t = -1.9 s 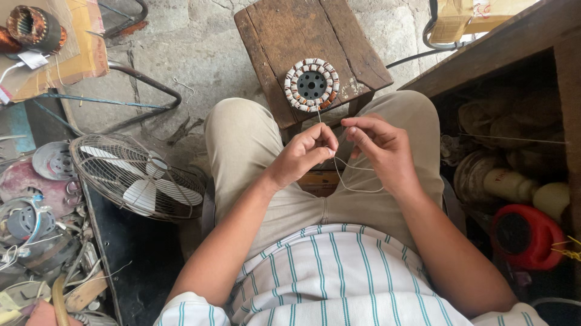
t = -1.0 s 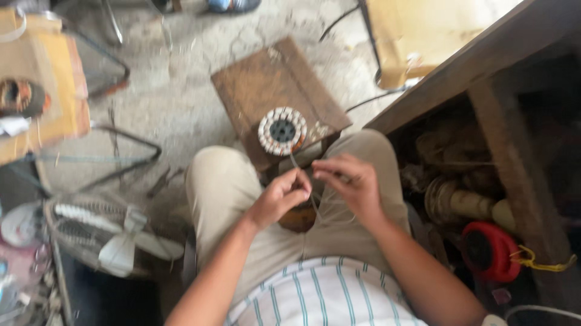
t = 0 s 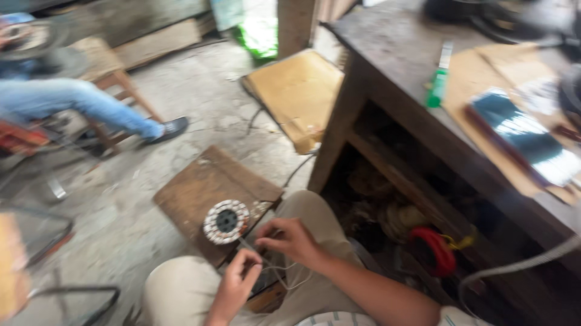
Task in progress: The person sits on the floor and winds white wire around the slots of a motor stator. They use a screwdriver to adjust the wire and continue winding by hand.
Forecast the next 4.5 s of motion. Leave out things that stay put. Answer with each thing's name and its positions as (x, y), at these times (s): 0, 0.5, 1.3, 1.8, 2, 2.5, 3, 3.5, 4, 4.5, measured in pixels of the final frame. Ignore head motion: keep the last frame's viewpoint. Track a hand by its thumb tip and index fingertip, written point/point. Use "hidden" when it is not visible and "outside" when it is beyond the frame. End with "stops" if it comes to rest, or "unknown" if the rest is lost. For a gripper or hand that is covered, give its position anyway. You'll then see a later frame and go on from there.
thin white wire: (287, 286) (286, 285) (284, 281) (271, 269) (282, 280) (291, 282) (296, 270) stops
left hand: (259, 267)/(259, 265) (246, 262)/(245, 256) (235, 259)/(231, 258) (231, 257)/(228, 255) (227, 258)/(225, 259) (235, 252)/(234, 251) (256, 239)/(257, 241) (261, 239)/(262, 239) (260, 239)/(258, 239) (259, 240)/(257, 239)
right hand: (261, 242)/(261, 237) (265, 234)/(266, 224) (270, 224)/(267, 222) (266, 225)/(262, 221) (266, 228)/(263, 223) (262, 231)/(260, 226) (274, 224)/(270, 220) (278, 217)/(278, 216) (282, 213)/(284, 217) (283, 214)/(290, 220)

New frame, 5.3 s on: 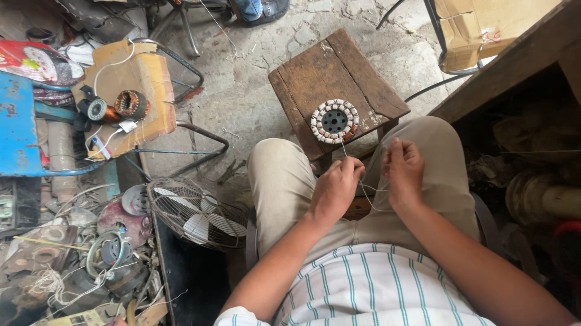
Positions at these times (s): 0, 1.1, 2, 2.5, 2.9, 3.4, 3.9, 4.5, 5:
thin white wire: (373, 207) (376, 206) (374, 205) (375, 208) (376, 209) (375, 202) (365, 208) (367, 205) (357, 191)
left hand: (362, 170)/(356, 167) (355, 165)/(358, 166) (355, 167)/(349, 164) (355, 170)/(348, 168) (353, 169)/(346, 167) (342, 164)/(347, 150) (323, 160)/(327, 158) (328, 164)/(331, 160) (349, 160)/(349, 160)
right hand: (396, 140)/(391, 147) (378, 141)/(372, 139) (382, 142)/(379, 146) (383, 147)/(381, 149) (380, 146)/(382, 149) (349, 163)/(354, 167) (347, 160)/(346, 163) (349, 160)/(347, 161) (360, 156)/(356, 157)

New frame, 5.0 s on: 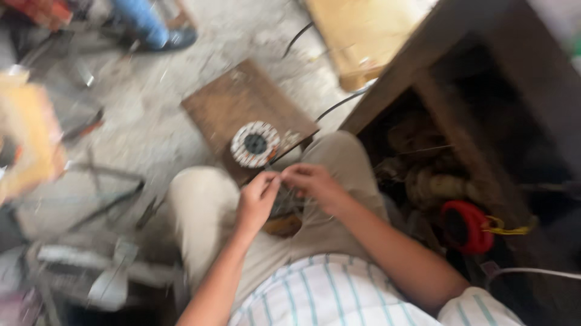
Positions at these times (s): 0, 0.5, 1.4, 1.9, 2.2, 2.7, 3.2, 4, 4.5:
thin white wire: (289, 210) (300, 220) (300, 221) (300, 222) (300, 223) (299, 223) (294, 222) (290, 219) (290, 214)
left hand: (277, 181)/(277, 180) (274, 179)/(281, 183) (274, 178)/(281, 181) (277, 182)/(283, 183) (278, 182)/(283, 184) (276, 182)/(273, 183) (273, 180)/(276, 183) (263, 161)/(261, 160) (263, 161)/(268, 163)
right hand: (287, 176)/(283, 177) (286, 176)/(283, 176) (286, 177)/(287, 162) (284, 179)/(286, 161) (285, 179)/(285, 160) (287, 171)/(291, 162) (282, 177)/(282, 156) (276, 159)/(279, 145) (271, 156)/(264, 150)

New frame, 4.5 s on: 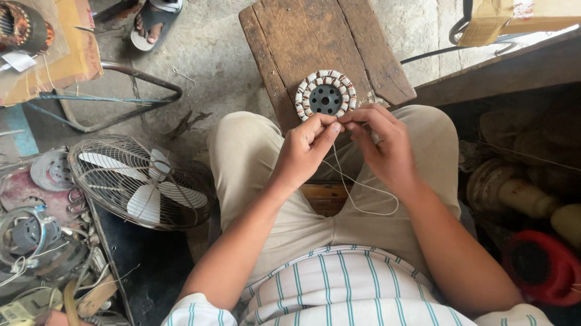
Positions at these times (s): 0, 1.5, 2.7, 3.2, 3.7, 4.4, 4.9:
left hand: (336, 128)/(339, 130) (342, 139)/(338, 135) (334, 135)/(332, 134) (336, 140)/(336, 143) stops
right hand: (351, 127)/(346, 118) (361, 125)/(364, 142) (353, 137)/(357, 122) (345, 142)/(349, 135) (349, 134)/(344, 137) (348, 139)/(345, 143) (345, 141)/(353, 144)

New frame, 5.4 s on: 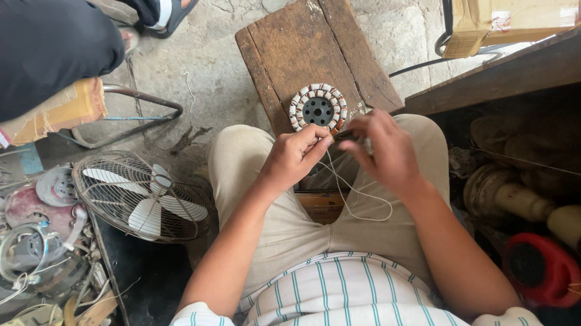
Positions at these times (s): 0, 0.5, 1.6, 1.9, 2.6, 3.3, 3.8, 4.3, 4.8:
left hand: (329, 141)/(327, 138) (330, 151)/(332, 154) (319, 129)/(319, 132) (320, 130)/(322, 133) (331, 141)/(328, 145) (332, 142)/(330, 146) (335, 150)/(331, 152) (334, 149)/(327, 147) (331, 148)/(327, 143)
right hand: (347, 143)/(358, 131) (340, 154)/(345, 151) (363, 128)/(377, 153) (375, 120)/(398, 78) (345, 137)/(354, 130) (340, 143)/(345, 138) (347, 145)/(343, 137) (343, 148)/(346, 138) (340, 149)/(347, 143)

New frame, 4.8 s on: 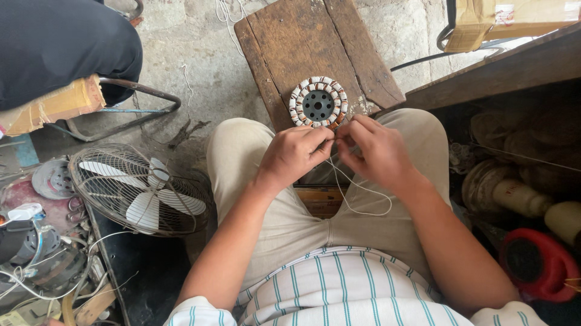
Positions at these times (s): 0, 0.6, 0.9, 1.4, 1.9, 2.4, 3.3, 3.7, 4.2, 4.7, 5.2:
left hand: (331, 144)/(327, 138) (330, 145)/(326, 143) (334, 153)/(331, 146) (330, 142)/(325, 139) (337, 154)/(333, 147) (335, 148)/(332, 149) (335, 139)/(329, 136) (333, 141)/(330, 140) (335, 150)/(332, 149) (330, 139)/(327, 142) (330, 139)/(327, 141)
right hand: (340, 144)/(347, 139) (338, 147)/(341, 139) (341, 149)/(345, 153) (342, 142)/(343, 132) (343, 141)/(341, 148) (340, 143)/(348, 141) (346, 142)/(347, 129) (344, 145)/(345, 136) (341, 148)/(350, 146) (346, 142)/(351, 138) (346, 144)/(351, 136)

